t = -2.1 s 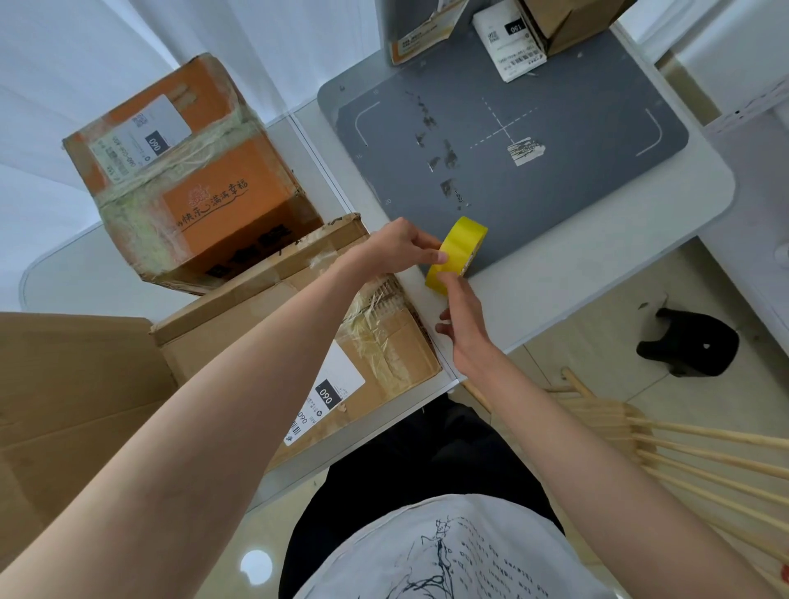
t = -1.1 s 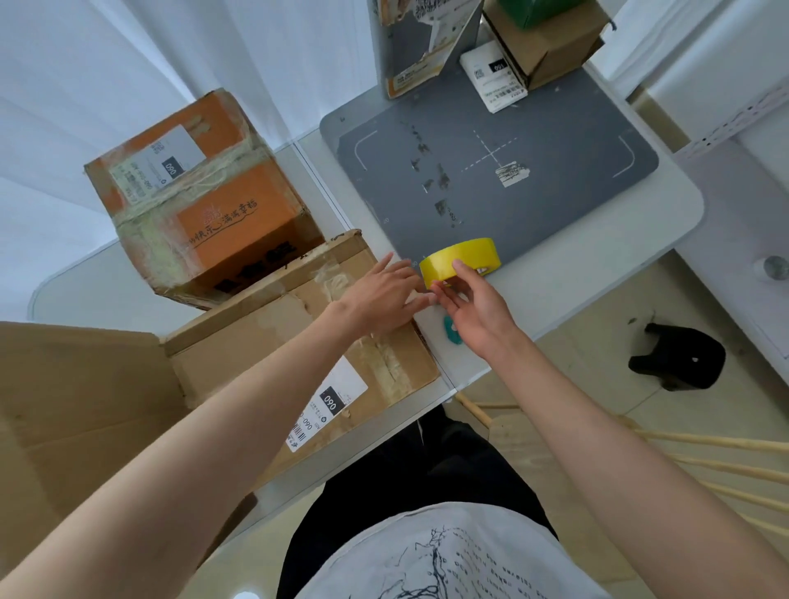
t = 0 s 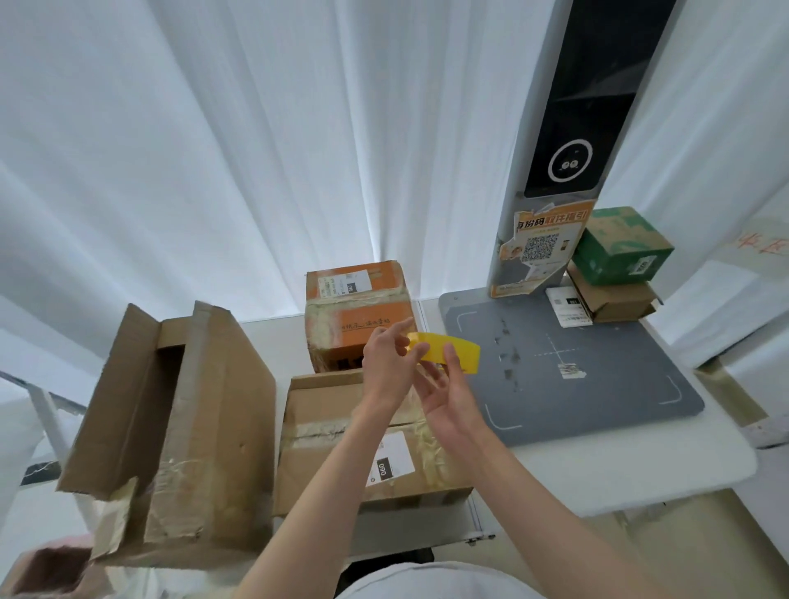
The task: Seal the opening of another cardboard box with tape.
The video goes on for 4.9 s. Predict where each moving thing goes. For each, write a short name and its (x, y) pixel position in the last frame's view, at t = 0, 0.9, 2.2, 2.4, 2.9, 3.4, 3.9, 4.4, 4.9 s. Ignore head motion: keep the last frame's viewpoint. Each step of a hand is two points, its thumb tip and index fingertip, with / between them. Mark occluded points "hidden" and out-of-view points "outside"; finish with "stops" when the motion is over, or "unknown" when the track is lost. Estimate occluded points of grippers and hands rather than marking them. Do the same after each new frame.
yellow packing tape roll: (444, 352) (438, 366) (434, 367) (431, 374) (387, 408) (398, 405) (414, 392) (450, 394) (533, 420)
left hand: (426, 341)/(415, 319) (419, 352)/(403, 342) (396, 371)/(385, 361) (396, 374)/(388, 368) (369, 382)/(369, 367) (379, 372)/(390, 359) (395, 371)/(386, 361) (426, 369)/(398, 369) (408, 381)/(402, 391)
right hand: (441, 346)/(423, 349) (438, 360)/(420, 359) (428, 372)/(425, 357) (429, 376)/(421, 364) (393, 430)/(395, 428) (379, 409)/(383, 400) (389, 412)/(405, 387) (421, 406)/(442, 384) (516, 415)/(519, 418)

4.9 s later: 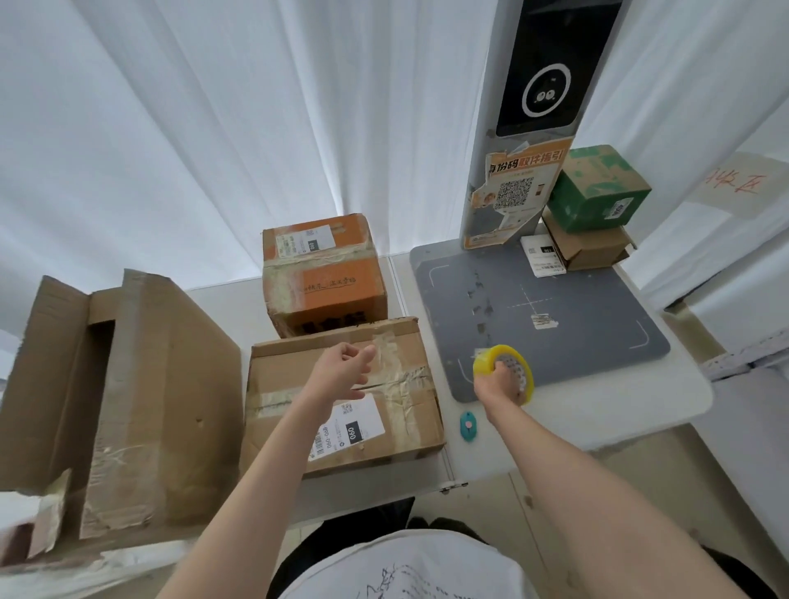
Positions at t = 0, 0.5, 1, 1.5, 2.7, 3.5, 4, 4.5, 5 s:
left hand: (372, 345)/(366, 356) (338, 391)/(319, 378) (323, 391)/(248, 387) (321, 392)/(245, 391) (276, 370)/(235, 364) (257, 373)/(247, 393) stops
right hand: (487, 370)/(490, 373) (478, 375)/(477, 377) (340, 363)/(338, 332) (426, 339)/(430, 313) (411, 349)/(416, 326) (414, 339)/(419, 316) (429, 341)/(428, 340) (378, 346)/(381, 325) (368, 312)/(366, 303)

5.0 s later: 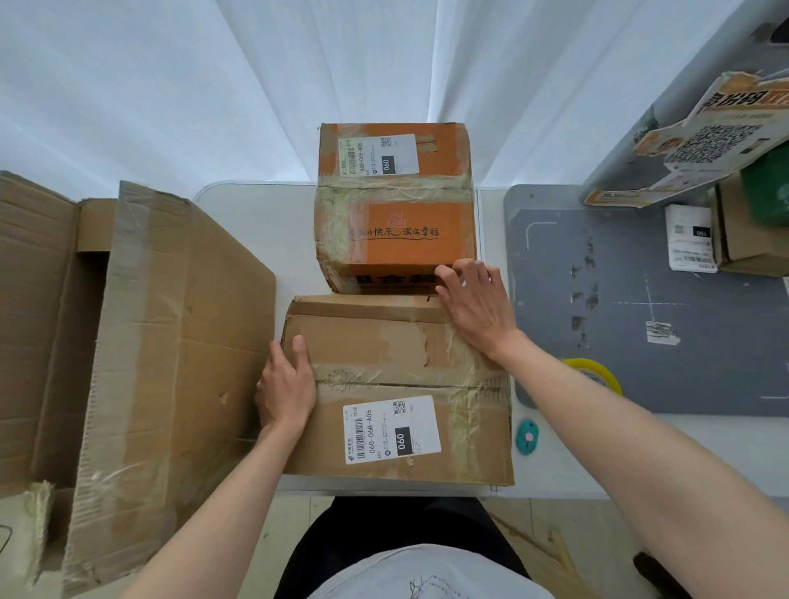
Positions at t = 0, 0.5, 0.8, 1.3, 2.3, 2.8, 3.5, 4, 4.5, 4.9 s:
brown taped box with cherry print: (397, 388) (397, 388) (397, 388) (397, 388) (393, 387) (407, 401) (397, 433) (408, 427) (407, 424) (403, 413)
left hand: (297, 337)/(278, 343) (296, 336)/(276, 342) (296, 337)/(278, 346) (296, 335)/(279, 346) (306, 285)/(306, 307) (263, 311)/(265, 338) (318, 363)/(263, 361) (314, 365)/(261, 360) (312, 366)/(262, 361) (285, 339)/(270, 352)
right hand: (446, 284)/(446, 270) (444, 346)/(442, 320) (429, 402)/(430, 363) (422, 450)/(431, 396) (515, 296)/(503, 308) (572, 350)/(549, 335) (448, 404)/(483, 358) (463, 331)/(485, 360) (462, 335)/(482, 364) (519, 345)/(525, 360)

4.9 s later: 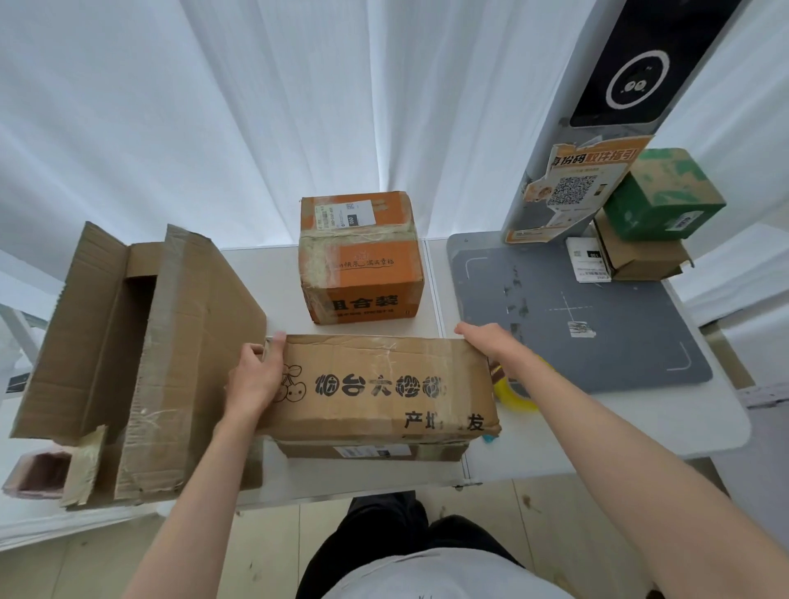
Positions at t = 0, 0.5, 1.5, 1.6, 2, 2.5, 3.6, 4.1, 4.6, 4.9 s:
brown taped box with cherry print: (376, 393) (373, 401) (373, 390) (374, 390) (373, 389) (373, 389) (381, 389) (373, 357) (375, 375) (377, 374)
left hand: (280, 330)/(266, 352) (276, 330)/(278, 353) (293, 393)/(271, 385) (289, 382)/(270, 379) (296, 374)/(279, 379) (299, 373)/(279, 378) (298, 307)/(292, 335) (276, 328)/(272, 339) (271, 364)/(266, 369) (271, 364)/(266, 370)
right hand: (457, 326)/(467, 343) (470, 340)/(465, 360) (452, 394)/(468, 376) (448, 392)/(464, 367) (402, 386)/(405, 351) (402, 320)/(415, 326) (458, 320)/(456, 328) (470, 326)/(478, 311) (406, 312)/(433, 323) (420, 281)/(439, 314)

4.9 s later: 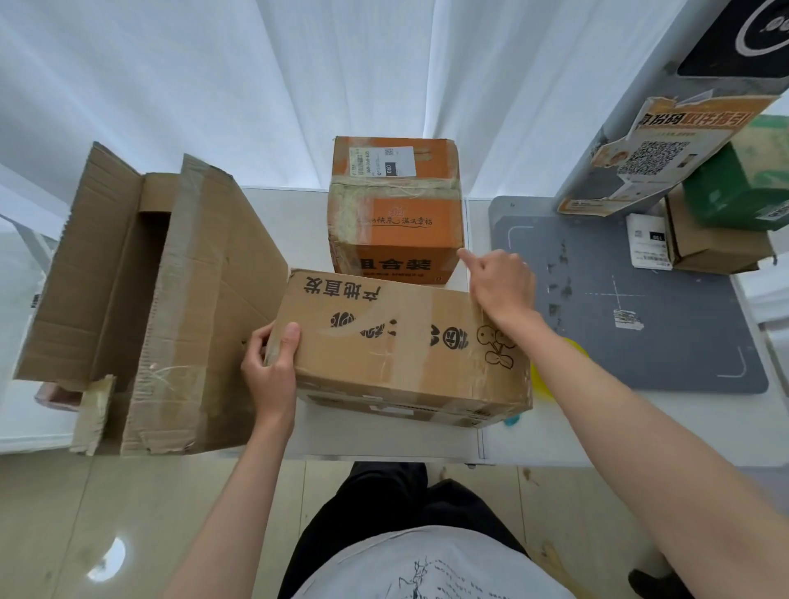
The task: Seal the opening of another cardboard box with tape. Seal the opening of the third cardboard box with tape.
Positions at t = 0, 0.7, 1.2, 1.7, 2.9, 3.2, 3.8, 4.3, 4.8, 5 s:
brown taped box with cherry print: (404, 347) (405, 374) (423, 357) (535, 256) (543, 234) (535, 236) (538, 231) (547, 243) stops
tall open cardboard box: (158, 303) (158, 303) (158, 303) (158, 303) (158, 303) (158, 303) (158, 303) (158, 303) (191, 327) (190, 333)
left hand: (292, 324)/(287, 328) (283, 287)/(297, 319) (316, 252)/(317, 289) (552, 131)/(522, 145) (504, 151)/(519, 132) (493, 168)/(501, 151) (509, 243)/(509, 208) (421, 217)/(407, 181) (216, 279)/(141, 228) (222, 307)/(207, 280)
right hand: (463, 249)/(480, 290) (497, 349)/(481, 385) (516, 370)/(487, 372) (597, 336)/(558, 324) (558, 305)/(575, 310) (547, 298)/(559, 302) (550, 294)/(559, 308) (477, 247)/(481, 249) (268, 265)/(265, 267) (274, 272)/(272, 272)

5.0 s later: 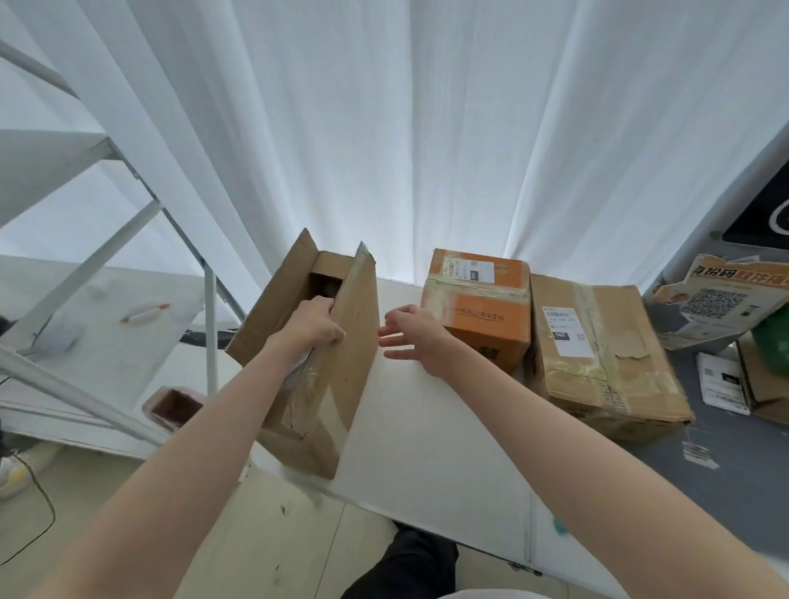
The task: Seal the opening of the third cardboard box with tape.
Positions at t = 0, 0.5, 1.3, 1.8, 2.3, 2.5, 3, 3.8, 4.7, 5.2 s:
tall open cardboard box: (314, 356) (365, 396) (454, 382) (457, 384) (419, 428) (402, 428) (370, 417) (434, 360) (428, 386) (431, 364)
left hand: (347, 338)/(340, 320) (353, 417)/(364, 404) (445, 390)/(468, 400) (429, 387)/(433, 391) (369, 366)/(382, 369) (385, 354)/(356, 305) (340, 363)/(353, 357) (436, 308)/(459, 302) (427, 371)/(423, 360) (419, 352)/(415, 342)
right hand: (390, 320)/(388, 320) (415, 332)/(447, 303) (518, 397)/(580, 341) (544, 347)/(578, 314) (448, 370)/(460, 367) (443, 361)/(441, 370) (440, 387)/(437, 401) (518, 419)/(542, 397) (475, 396)/(473, 402) (486, 384)/(477, 372)

